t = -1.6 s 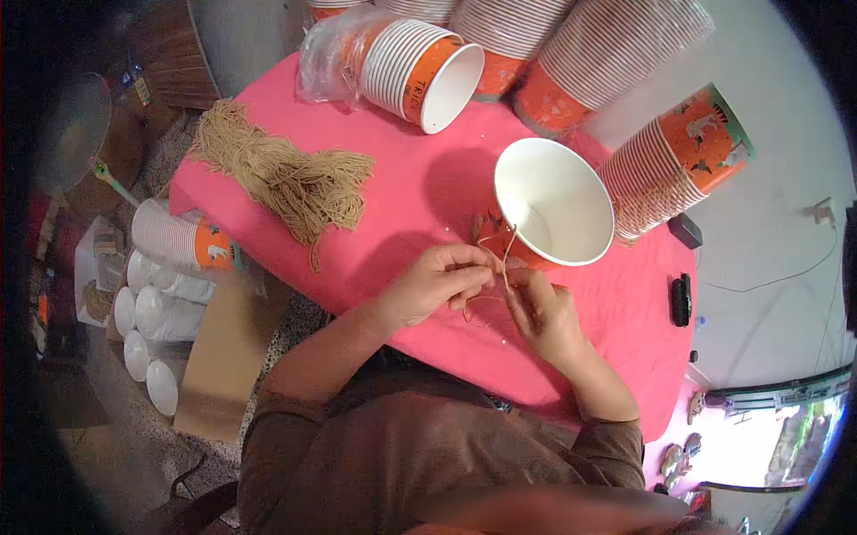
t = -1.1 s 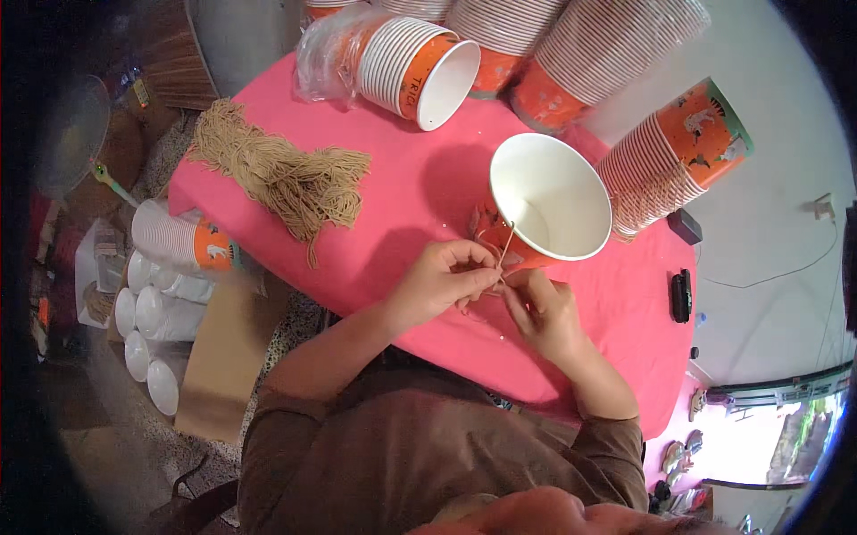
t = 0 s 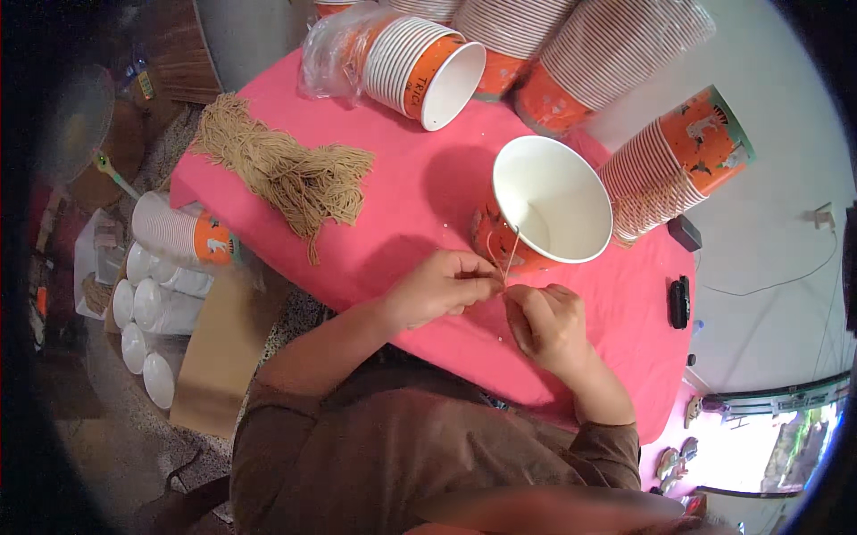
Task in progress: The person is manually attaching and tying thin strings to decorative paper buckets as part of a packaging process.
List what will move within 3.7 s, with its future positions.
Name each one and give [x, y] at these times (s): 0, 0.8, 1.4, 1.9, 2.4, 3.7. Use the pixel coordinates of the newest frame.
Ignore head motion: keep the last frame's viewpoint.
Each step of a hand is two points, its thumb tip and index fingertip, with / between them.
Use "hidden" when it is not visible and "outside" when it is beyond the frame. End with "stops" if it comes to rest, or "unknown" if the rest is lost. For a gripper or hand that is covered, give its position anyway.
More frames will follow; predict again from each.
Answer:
thin tan string: [506, 272] [486, 281] [478, 280] [476, 296] [477, 300] [526, 274]
left hand: [497, 285]/[500, 287] [498, 236]/[500, 242] [504, 223]/[507, 227] [505, 252]/[504, 258] [513, 243]/[511, 247] [523, 302]/[546, 276]
right hand: [514, 307]/[514, 300] [484, 340]/[490, 335] [457, 354]/[468, 351] [475, 361]/[478, 355] [453, 388]/[448, 376] [533, 340]/[540, 333]

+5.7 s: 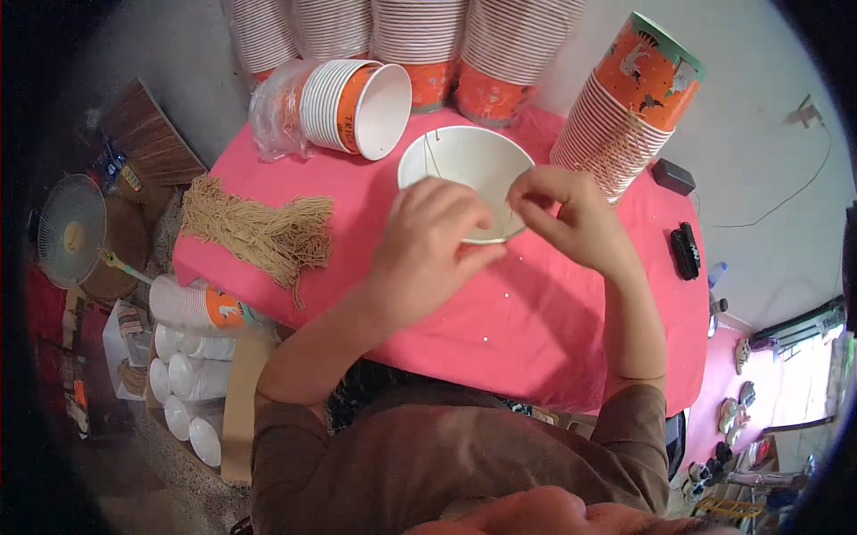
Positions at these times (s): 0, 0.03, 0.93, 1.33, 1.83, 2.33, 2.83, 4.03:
orange paper bucket: [466, 185] [468, 185] [474, 180] [475, 180] [465, 182] [502, 185] [511, 188] [510, 177]
thin tan string: [437, 169] [437, 168] [469, 167] [467, 168] [454, 181] [465, 182] [471, 181] [512, 177]
left hand: [488, 240]/[484, 224] [491, 246]/[489, 227] [452, 237]/[461, 226] [444, 236]/[457, 223] [445, 256]/[445, 241] [440, 279]/[451, 264] [444, 282]/[453, 267] [457, 232]/[464, 211]
right hand: [522, 208]/[519, 202] [526, 198]/[526, 195] [489, 207]/[489, 204] [494, 207]/[491, 202] [496, 227]/[491, 223] [500, 273]/[498, 263] [502, 277]/[502, 266] [494, 260]/[488, 242]

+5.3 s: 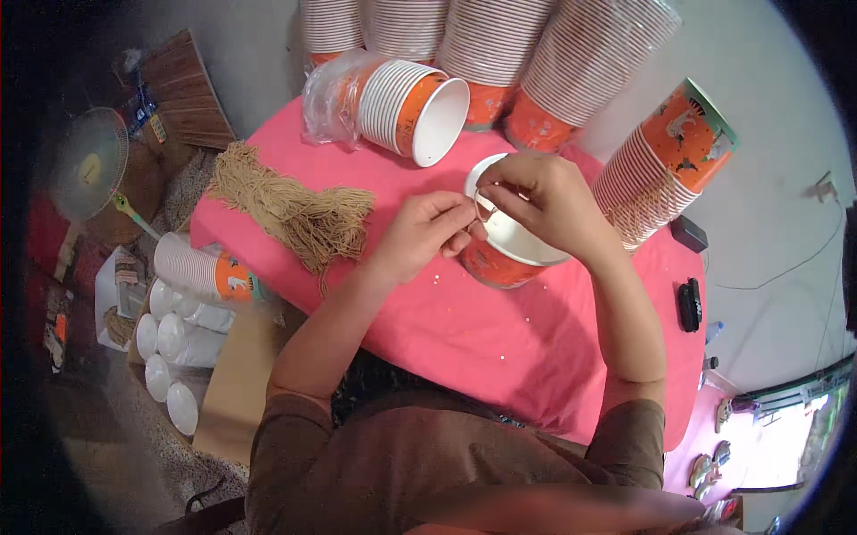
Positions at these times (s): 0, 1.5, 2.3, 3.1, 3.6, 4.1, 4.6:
orange paper bucket: [518, 222] [517, 219] [517, 220] [515, 223] [508, 226] [508, 229] [500, 223]
left hand: [475, 209]/[485, 216] [467, 223]/[473, 218] [458, 212]/[463, 217] [467, 219]/[475, 219] [473, 218]/[477, 211] [471, 226]/[471, 226] [456, 245]/[460, 233]
right hand: [495, 192]/[491, 183] [479, 216]/[490, 210] [482, 216]/[482, 209] [498, 200]/[497, 199] [499, 214]/[497, 209] [507, 206]/[509, 200] [514, 210]/[513, 207]

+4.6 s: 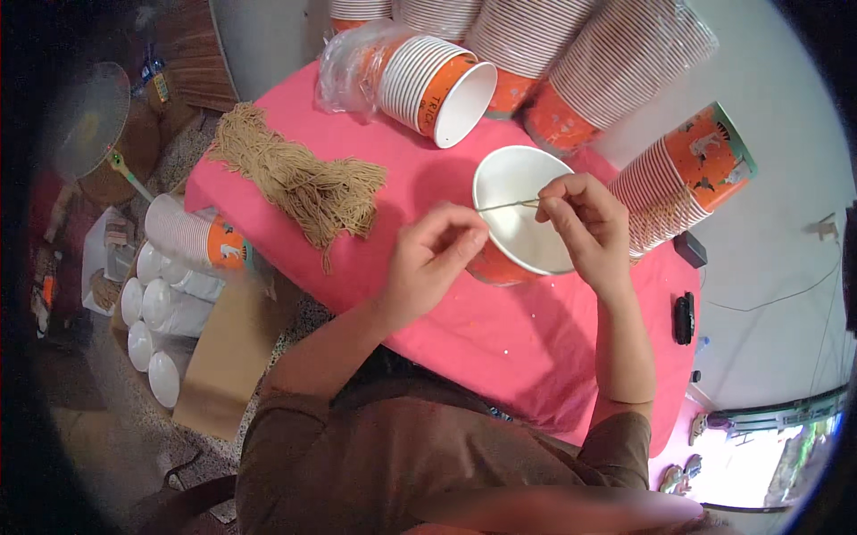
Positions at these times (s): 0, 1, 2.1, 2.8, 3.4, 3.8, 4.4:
orange paper bucket: [525, 215] [537, 215] [563, 221] [575, 235] [581, 241] [578, 233] [620, 224]
thin tan string: [512, 205] [493, 253] [539, 275] [586, 293] [600, 290] [600, 290] hidden
left hand: [478, 233]/[483, 221] [491, 278]/[495, 278] [528, 247]/[530, 255] [534, 264]/[518, 276] [512, 227]/[519, 219] [517, 231]/[532, 228] [494, 195]/[504, 178]
right hand: [544, 205]/[543, 202] [516, 291]/[508, 263] [543, 300]/[548, 286] [530, 323]/[530, 304] [541, 322]/[542, 299] [586, 312]/[595, 294] [663, 285]/[700, 238]

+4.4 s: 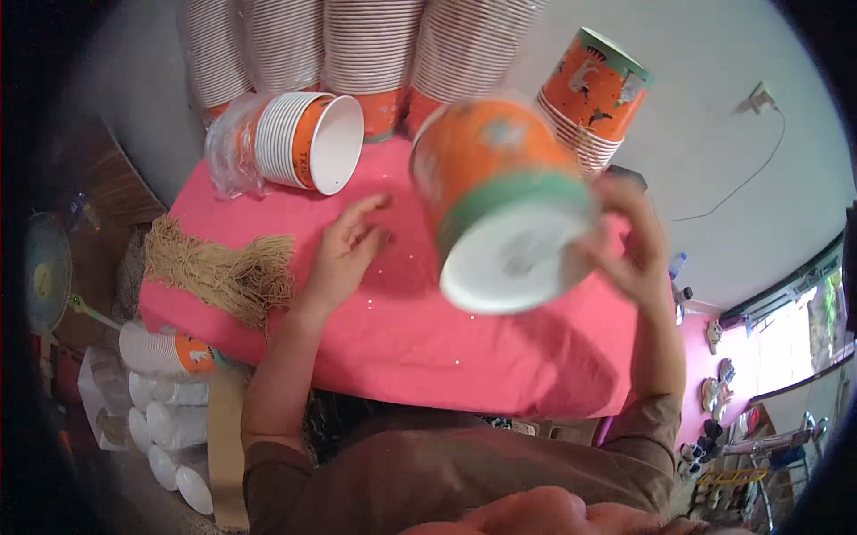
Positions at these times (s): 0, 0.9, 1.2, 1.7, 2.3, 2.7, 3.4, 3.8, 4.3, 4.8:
orange paper bucket: [501, 203] [605, 74] [600, 82] [600, 84] [600, 89] [595, 85] stops
orange paper bucket: [328, 143] [328, 143] [328, 143] [328, 143] [328, 143] [328, 143] [328, 143] [334, 136] [385, 168] [398, 218]
left hand: [382, 223]/[387, 202] [391, 263]/[397, 256] [393, 265]/[397, 259] [393, 267]/[397, 261] [394, 269]/[399, 263] [394, 268]/[399, 262] [377, 257]/[379, 237] [316, 214]/[297, 180] [294, 205]/[283, 189] [264, 234]/[253, 240]
right hand: [579, 243]/[597, 179] [658, 42]/[649, 60] [652, 57]/[645, 75] [653, 57]/[645, 73] [650, 58]/[645, 80] [654, 58]/[641, 87] [471, 200]/[478, 184] [311, 182]/[311, 167] [429, 202]/[423, 188] [421, 277]/[398, 231]

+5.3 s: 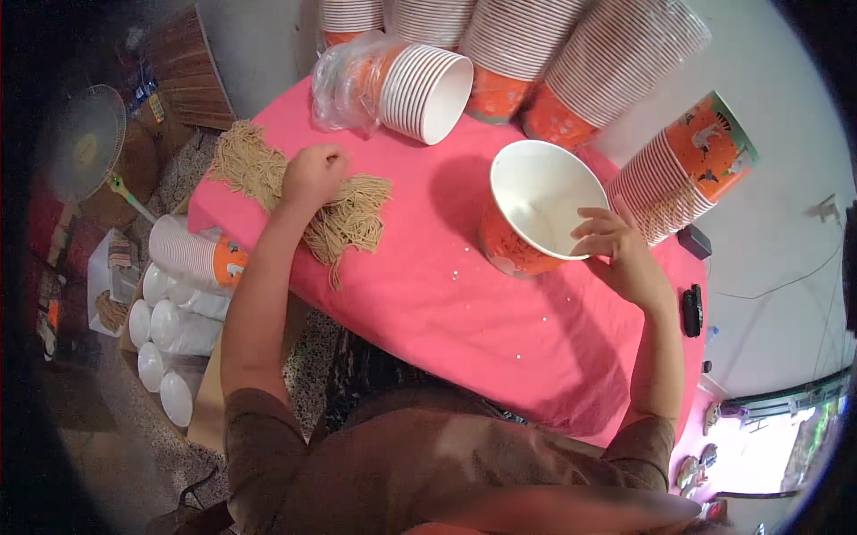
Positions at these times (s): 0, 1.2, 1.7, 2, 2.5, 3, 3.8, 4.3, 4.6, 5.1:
thin tan string: [335, 163] [406, 246] [402, 242] [402, 235] [531, 232] [499, 227] [502, 232] [536, 231] [528, 224] [526, 231]
left hand: [350, 163]/[342, 163] [496, 235]/[495, 233] [500, 230]/[494, 224] [501, 233]/[495, 226] [445, 256]/[458, 255] [480, 244]/[494, 237] [446, 210]/[459, 208] [531, 240]/[537, 237] [516, 226]/[521, 229] [506, 232]/[512, 229]
right hand: [588, 268]/[574, 247] [537, 233]/[530, 224] [521, 226]/[515, 221] [523, 225]/[518, 222] [681, 248]/[684, 244] [541, 242]/[526, 228] [555, 225]/[554, 221] [542, 214]/[539, 213] [554, 228]/[553, 209] [550, 224]/[553, 220]

